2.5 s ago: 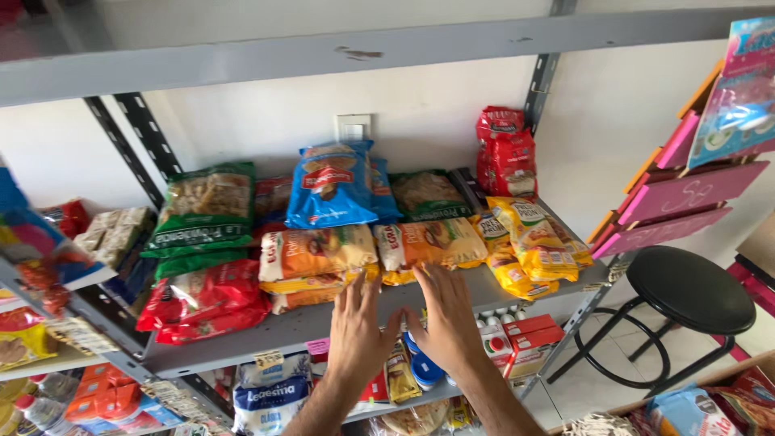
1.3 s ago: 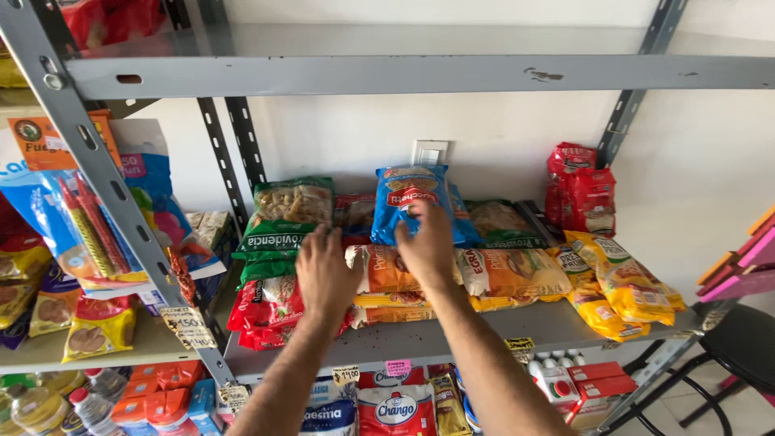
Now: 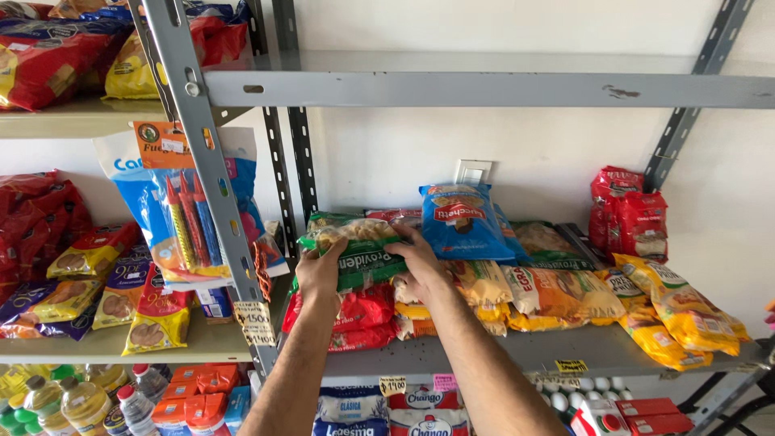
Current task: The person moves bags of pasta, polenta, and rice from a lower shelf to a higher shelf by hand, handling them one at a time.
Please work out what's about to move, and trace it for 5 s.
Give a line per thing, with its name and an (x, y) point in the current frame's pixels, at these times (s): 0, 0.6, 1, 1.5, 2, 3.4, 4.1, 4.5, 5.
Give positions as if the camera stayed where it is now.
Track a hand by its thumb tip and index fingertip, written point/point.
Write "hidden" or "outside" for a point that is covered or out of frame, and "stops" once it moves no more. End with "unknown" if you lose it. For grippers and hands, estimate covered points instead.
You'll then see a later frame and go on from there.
green Mostacholes pasta bag: (354, 252) (418, 336) (466, 349) outside outside (389, 13) (398, 24) outside (354, 22)
left hand: (354, 233)/(330, 247) (397, 340)/(396, 331) (463, 404)/(415, 339) outside outside outside (365, 36)/(341, 35) outside outside
right hand: (379, 246)/(390, 224) (469, 341)/(461, 275) (598, 396)/(510, 264) outside outside outside outside outside (411, 79)/(387, 65)

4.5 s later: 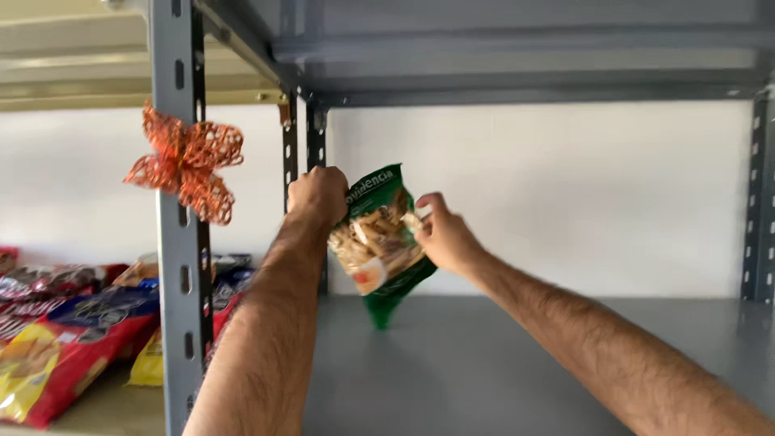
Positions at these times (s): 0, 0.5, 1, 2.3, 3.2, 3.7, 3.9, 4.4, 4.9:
green Mostacholes pasta bag: (380, 242) (370, 257) (379, 256) (351, 265) stops
left hand: (338, 209)/(346, 199) (350, 202)/(353, 209) (365, 242)/(364, 205) outside outside outside outside outside outside
right hand: (421, 226)/(420, 207) (418, 324)/(396, 304) (420, 327)/(403, 325) outside/(424, 416) outside outside outside outside outside

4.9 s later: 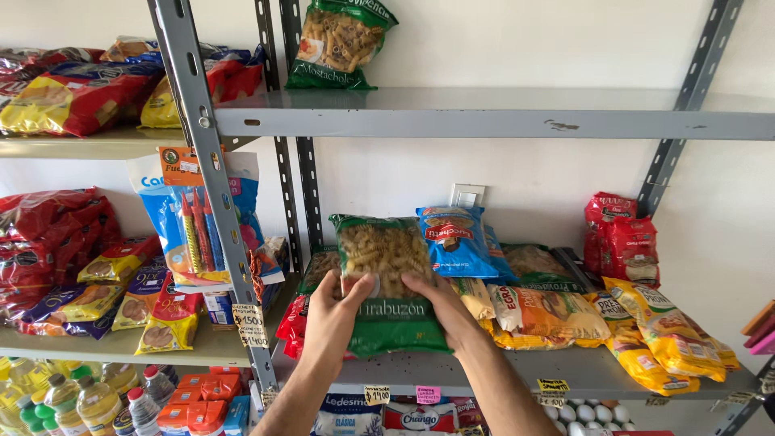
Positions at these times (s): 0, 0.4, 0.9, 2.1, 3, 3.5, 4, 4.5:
green Tirabuzón pasta bag: (387, 282) (398, 304) (392, 250) (337, 15) (342, 46) (335, 64) (338, 21) (335, 37)
left hand: (369, 275)/(366, 286) (372, 301)/(367, 288) (353, 273)/(336, 261) (327, 24)/outside (339, 50)/(317, 21) (333, 79)/(317, 72) (351, 35)/(305, 7) (299, 6)/(296, 30)
right hand: (403, 276)/(401, 267) (419, 304)/(431, 277) (422, 268)/(439, 206) (343, 21)/outside (342, 43)/(364, 11) (350, 77)/(362, 36) (338, 53)/outside (343, 65)/(347, 19)

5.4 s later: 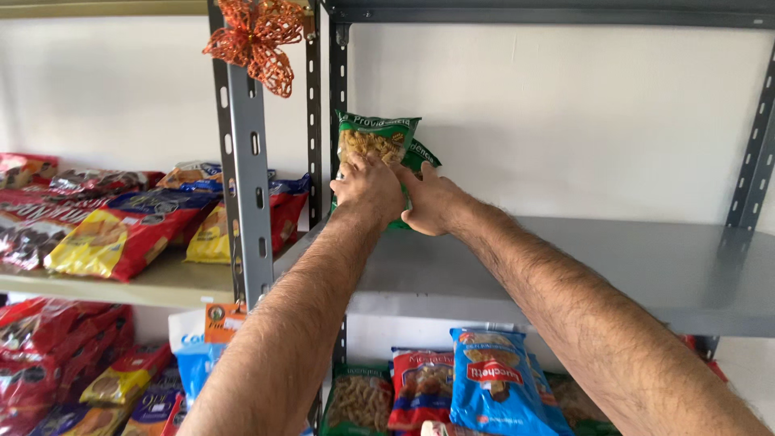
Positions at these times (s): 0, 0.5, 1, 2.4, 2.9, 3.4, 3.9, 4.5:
green Tirabuzón pasta bag: (374, 163) (376, 196) stops
green Tirabuzón pasta bag: (357, 401) (357, 401) (357, 401) (366, 397) (357, 350) (377, 354) outside (530, 320)
left hand: (385, 173)/(369, 162) (414, 276)/(418, 250) outside (362, 400)/(347, 387) (357, 367)/(352, 359) (373, 375)/(366, 360) outside (479, 334)/(436, 352)
right hand: (406, 214)/(395, 170) (433, 241)/(428, 183) outside/(411, 415) (381, 409)/(388, 398) (381, 405)/(380, 367) (392, 379)/(407, 368) outside outside/(582, 294)

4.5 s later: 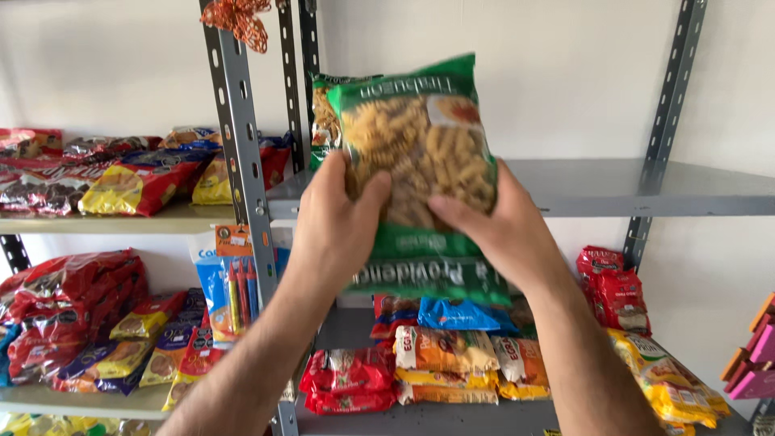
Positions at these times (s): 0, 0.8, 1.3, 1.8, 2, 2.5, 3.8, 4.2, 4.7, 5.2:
green Tirabuzón pasta bag: (418, 176) (336, 99) (336, 126) (332, 117) (323, 129) stops
blue Lucchetti pasta bag: (458, 314) (458, 314) (458, 314) (458, 314) (458, 314) (458, 314) (456, 298) (460, 300) (496, 304) (551, 386)
left hand: (386, 174)/(370, 190) (311, 115)/(303, 103) (313, 138)/(300, 130) (333, 141)/(297, 114) (345, 126)/(337, 103) (423, 302)/(419, 293) (453, 312)/(424, 312) (461, 301)/(442, 294) (469, 331)/(466, 333) (512, 418)/(517, 321)
right hand: (431, 207)/(453, 169) (351, 121)/(368, 82) (344, 145)/(361, 114) (345, 148)/(376, 110) (367, 141)/(390, 109) (450, 226)/(456, 207) (465, 307)/(492, 310) (489, 292)/(491, 298) (508, 300)/(528, 286) (575, 364)/(573, 295)

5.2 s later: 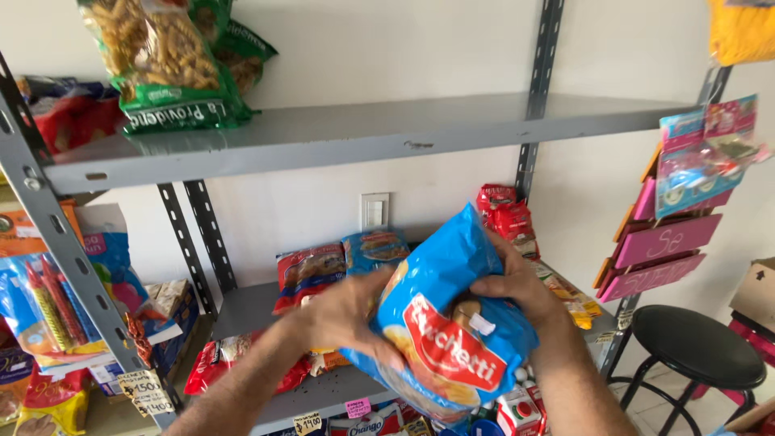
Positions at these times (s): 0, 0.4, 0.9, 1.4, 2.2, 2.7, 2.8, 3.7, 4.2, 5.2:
blue Lucchetti pasta bag: (446, 325) (466, 238) (349, 5) (310, 36) (310, 63) (289, 70) (285, 67) (275, 62) stops
left hand: (409, 366)/(413, 266) (434, 278)/(415, 219) outside (293, 26)/outside (334, 109)/(330, 111) (313, 121)/(311, 124) (310, 115)/(309, 124) (356, 103)/(353, 92) (388, 253)/(377, 248) (365, 252)/(342, 257)
right hand: (469, 298)/(465, 230) (525, 128)/(460, 103) (368, 50)/outside (298, 61)/(325, 8) (304, 79)/(317, 42) (320, 92)/(321, 60) (326, 96)/(323, 67) (365, 98)/(354, 69) (420, 199)/(417, 185) (375, 247)/(399, 246)

